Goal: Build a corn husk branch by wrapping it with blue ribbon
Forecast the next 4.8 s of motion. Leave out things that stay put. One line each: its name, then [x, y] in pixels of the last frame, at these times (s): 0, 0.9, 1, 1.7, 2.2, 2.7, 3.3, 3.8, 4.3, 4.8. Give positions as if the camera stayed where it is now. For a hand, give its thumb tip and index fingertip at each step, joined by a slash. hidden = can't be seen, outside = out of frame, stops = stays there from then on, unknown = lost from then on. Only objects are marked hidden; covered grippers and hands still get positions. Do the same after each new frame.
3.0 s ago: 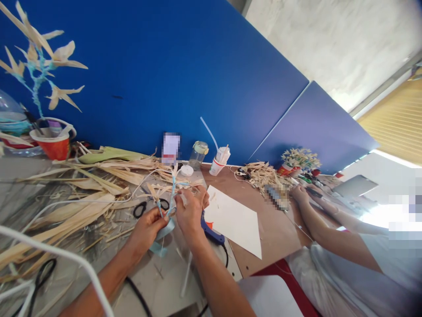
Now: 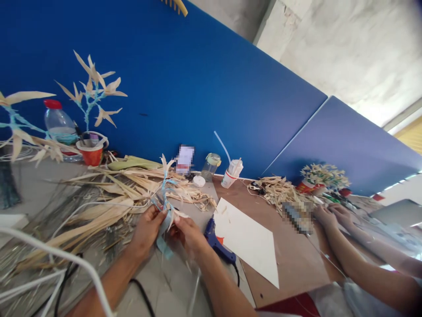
corn husk branch with blue-wrapped wire stem: [164, 194] [159, 192] [160, 193] [169, 196] [171, 198] [174, 202] [170, 200] [166, 199] stops
light blue ribbon: [163, 233] [162, 232] [162, 232] [164, 238] [164, 245] [168, 242] [165, 244] [167, 245] [164, 251] [180, 257]
left hand: [172, 210]/[167, 212] [167, 206]/[163, 208] [167, 206]/[162, 210] [175, 212]/[170, 211] [174, 216]/[172, 213] [176, 219]/[174, 212] [174, 214]/[171, 213] [173, 213]/[172, 212] [175, 211]/[173, 215] [173, 215]/[172, 214]
right hand: [173, 217]/[170, 225] [187, 215]/[183, 217] [175, 227]/[172, 222] [174, 216]/[171, 216] [180, 213]/[178, 219] [181, 216]/[182, 222] [177, 217]/[176, 222] [176, 215]/[176, 219] [176, 217]/[175, 219] [168, 220]/[171, 223]

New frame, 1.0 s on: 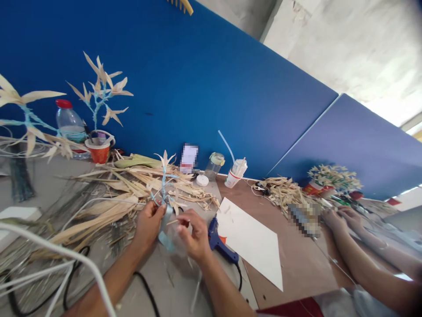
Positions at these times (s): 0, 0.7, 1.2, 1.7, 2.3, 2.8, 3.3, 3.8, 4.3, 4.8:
corn husk branch with blue-wrapped wire stem: [164, 190] [171, 194] [174, 196] [176, 200] [173, 197] [169, 197] [170, 198] [167, 198] [161, 206] [175, 201]
light blue ribbon: [165, 229] [167, 234] [167, 242] [171, 238] [167, 241] [169, 242] [166, 248] [182, 254] [186, 252] [183, 243]
left hand: [170, 204]/[165, 207] [178, 209]/[173, 209] [176, 213]/[175, 210] [178, 216]/[177, 210] [176, 212]/[174, 210] [176, 211]/[175, 210] [177, 209]/[176, 212] [176, 212]/[174, 212] [179, 213]/[180, 211] unknown
right hand: [178, 224]/[174, 220] [176, 214]/[173, 214] [182, 211]/[180, 216] [183, 214]/[184, 220] [179, 215]/[178, 219] [179, 213]/[179, 217] [178, 214]/[177, 217] [170, 218]/[174, 221] [170, 219]/[172, 223] [184, 211]/[184, 215]

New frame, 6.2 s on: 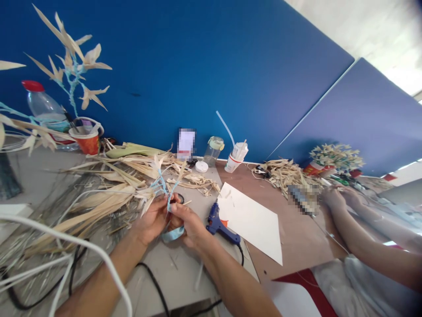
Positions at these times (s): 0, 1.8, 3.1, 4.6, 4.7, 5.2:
corn husk branch with blue-wrapped wire stem: [166, 191] [175, 157] [162, 171] [168, 171] [171, 171] [174, 174]
light blue ribbon: [173, 234] [189, 173] [181, 208] [180, 216] [182, 219] [171, 218]
left hand: [174, 198]/[172, 197] [193, 181]/[187, 175] unknown
right hand: [171, 206]/[173, 214] [196, 176]/[193, 174] [180, 187]/[183, 191] [173, 194]/[175, 198] [172, 195]/[174, 199] [182, 191]/[175, 192]

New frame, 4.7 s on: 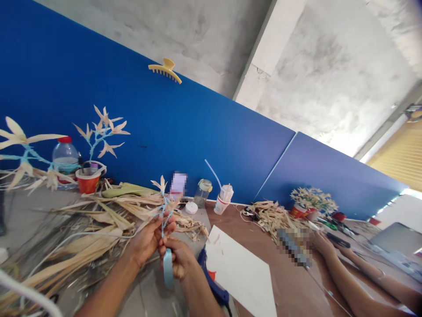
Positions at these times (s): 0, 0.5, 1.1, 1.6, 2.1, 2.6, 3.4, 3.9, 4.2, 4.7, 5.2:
corn husk branch with blue-wrapped wire stem: [164, 212] [167, 215] [166, 211] [165, 212] [172, 217] [164, 210] [162, 215] [170, 213] stops
light blue ribbon: [168, 267] [157, 265] [162, 269] [154, 266] [155, 265] [155, 264] [159, 261] [163, 270] [160, 273] [154, 263] [161, 263]
left hand: [165, 219]/[168, 214] [171, 218]/[168, 224] stops
right hand: [161, 238]/[162, 243] [172, 233]/[165, 235] [166, 234]/[163, 244] [163, 235]/[163, 241] [172, 235]/[164, 232] [166, 232]/[166, 236] [168, 232]/[168, 237] [173, 233]/[169, 240] [169, 237]/[163, 237] [166, 234]/[166, 238] [166, 232]/[168, 232]

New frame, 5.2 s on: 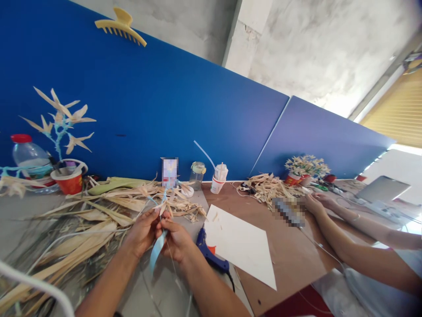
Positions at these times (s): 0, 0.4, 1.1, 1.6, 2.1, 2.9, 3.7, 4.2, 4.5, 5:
corn husk branch with blue-wrapped wire stem: [163, 203] [165, 203] [159, 197] [150, 200] [146, 201] [158, 203] [157, 198] [158, 197] [176, 191] [159, 193]
light blue ribbon: [157, 250] [162, 251] [160, 249] [164, 243] [173, 255] [169, 254] [176, 253] [172, 248] [179, 221] [171, 221]
left hand: [166, 210]/[164, 211] [167, 210]/[169, 214] [173, 212]/[169, 210] [163, 209]/[161, 208] [158, 207]/[154, 207] [167, 209]/[172, 211] [168, 210]/[163, 212] [168, 209]/[168, 212] [173, 211]/[173, 208] [171, 210]/[166, 210]
right hand: [159, 220]/[161, 221] [162, 221]/[162, 220] [172, 218]/[172, 226] [161, 218]/[159, 224] [158, 220]/[155, 222] [167, 213]/[169, 219] [163, 215]/[160, 222] [166, 219]/[164, 225] [174, 217]/[169, 221] [168, 218]/[166, 225]

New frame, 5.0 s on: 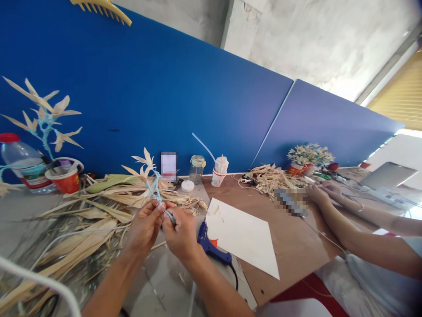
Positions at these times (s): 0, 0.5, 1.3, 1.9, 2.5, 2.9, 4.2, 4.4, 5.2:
corn husk branch with blue-wrapped wire stem: [156, 189] [157, 198] [157, 195] [160, 191] [152, 196] [146, 196] [161, 191] [158, 189] [152, 189]
light blue ribbon: [170, 217] [170, 253] [163, 249] [162, 251] [162, 237] [162, 252] [160, 245] [161, 246] [169, 246]
left hand: [169, 206]/[164, 207] [162, 207]/[160, 208] [163, 205]/[161, 207] [163, 202]/[165, 204] [161, 204]/[158, 203] [158, 203]/[155, 205] [169, 209]/[169, 210] [169, 211]/[167, 212] unknown
right hand: [167, 214]/[164, 222] [158, 218]/[156, 225] [157, 220]/[157, 231] [161, 220]/[160, 231] [160, 223]/[160, 233] [159, 217]/[157, 227] [164, 208]/[162, 224] [164, 208]/[160, 223] [161, 210]/[159, 222]

